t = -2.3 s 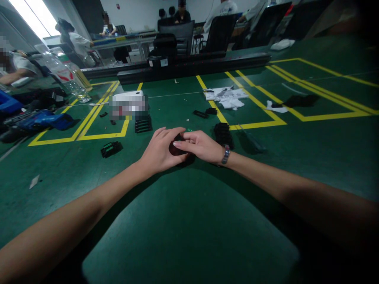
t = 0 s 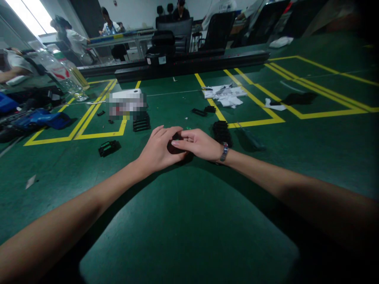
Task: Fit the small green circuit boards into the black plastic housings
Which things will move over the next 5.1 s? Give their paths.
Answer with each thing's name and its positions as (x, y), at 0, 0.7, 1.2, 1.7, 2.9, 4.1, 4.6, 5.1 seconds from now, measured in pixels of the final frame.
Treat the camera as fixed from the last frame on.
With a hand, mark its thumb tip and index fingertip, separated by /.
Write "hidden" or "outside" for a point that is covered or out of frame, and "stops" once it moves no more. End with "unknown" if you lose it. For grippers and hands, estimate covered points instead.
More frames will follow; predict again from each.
black plastic housing with green board: (175, 144) (174, 143) (175, 143) (175, 144) (175, 143) (170, 135) (173, 130) (172, 129)
left hand: (186, 153)/(185, 132) (185, 153)/(184, 131) (185, 154)/(183, 134) (184, 152)/(183, 135) (185, 154)/(184, 133) (179, 144)/(175, 129) (169, 129)/(172, 134) (171, 133)/(173, 123)
right hand: (172, 144)/(178, 148) (170, 145)/(178, 147) (171, 145)/(177, 148) (171, 144)/(175, 148) (170, 145)/(184, 148) (173, 139)/(174, 142) (181, 126)/(173, 137) (179, 122)/(174, 135)

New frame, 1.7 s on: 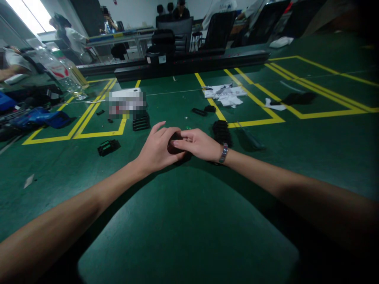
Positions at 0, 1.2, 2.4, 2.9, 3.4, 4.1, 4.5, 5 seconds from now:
black plastic housing with green board: (174, 144) (174, 143) (169, 135) (173, 129) (172, 128) (99, 157) (100, 156) (98, 154)
left hand: (184, 152)/(183, 134) (185, 153)/(184, 132) (178, 143)/(175, 128) (169, 129)/(171, 133) (171, 132)/(173, 122) (107, 159)/(104, 153) (109, 156)/(108, 150) (107, 154)/(105, 146)
right hand: (171, 144)/(174, 147) (169, 144)/(184, 147) (173, 138)/(173, 141) (180, 125)/(172, 136) (179, 122)/(174, 134) (172, 137)/(172, 150) (171, 140)/(172, 151) (170, 141)/(171, 151)

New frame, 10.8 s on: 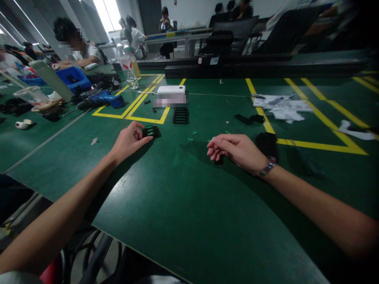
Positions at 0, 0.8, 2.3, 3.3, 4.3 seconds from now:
left hand: (151, 138)/(145, 130) (152, 138)/(146, 125) (158, 141)/(161, 132) stops

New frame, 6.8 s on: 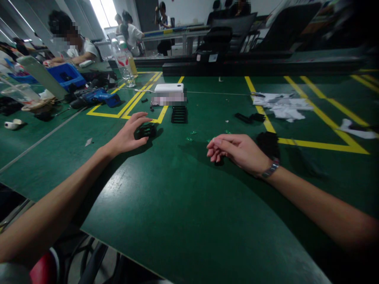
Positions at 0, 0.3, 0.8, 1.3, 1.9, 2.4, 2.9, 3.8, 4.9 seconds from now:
black plastic housing: hidden hidden hidden (270, 155) (270, 155) (269, 155) (257, 159) (206, 155) (206, 148)
small green circuit board: hidden hidden hidden hidden hidden hidden hidden (210, 143) (219, 143)
left hand: (150, 139)/(153, 122) (149, 139)/(153, 121) (153, 136)/(159, 127) (165, 147)/(171, 142) (206, 171)/(216, 167) (206, 174)/(218, 169) (210, 172)/(220, 165) (207, 160)/(206, 156) (205, 152)/(202, 151)
right hand: (212, 140)/(209, 150) (212, 140)/(209, 150) (208, 150)/(208, 159) (278, 159)/(278, 158) (280, 163)/(276, 161) (278, 162)/(275, 159) (264, 165)/(260, 164) (211, 145)/(214, 143) (220, 140)/(218, 142)

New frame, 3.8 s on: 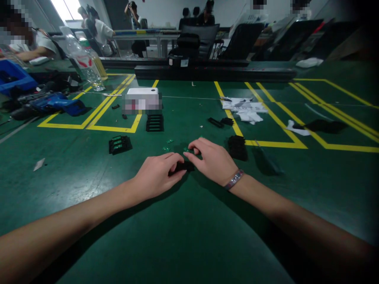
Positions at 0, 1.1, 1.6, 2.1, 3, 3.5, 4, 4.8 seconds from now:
left hand: (183, 172)/(183, 166) (181, 163)/(178, 163) (182, 164)/(179, 159) (181, 165)/(179, 160) (181, 165)/(180, 161) (181, 165)/(180, 161) (182, 165)/(180, 161) (180, 166)/(182, 159)
right hand: (187, 154)/(190, 152) (194, 150)/(192, 152) (194, 151)/(193, 151) (192, 153)/(193, 152) (192, 154)/(191, 150) (193, 154)/(191, 151) (193, 154)/(190, 152) (193, 162)/(186, 163)

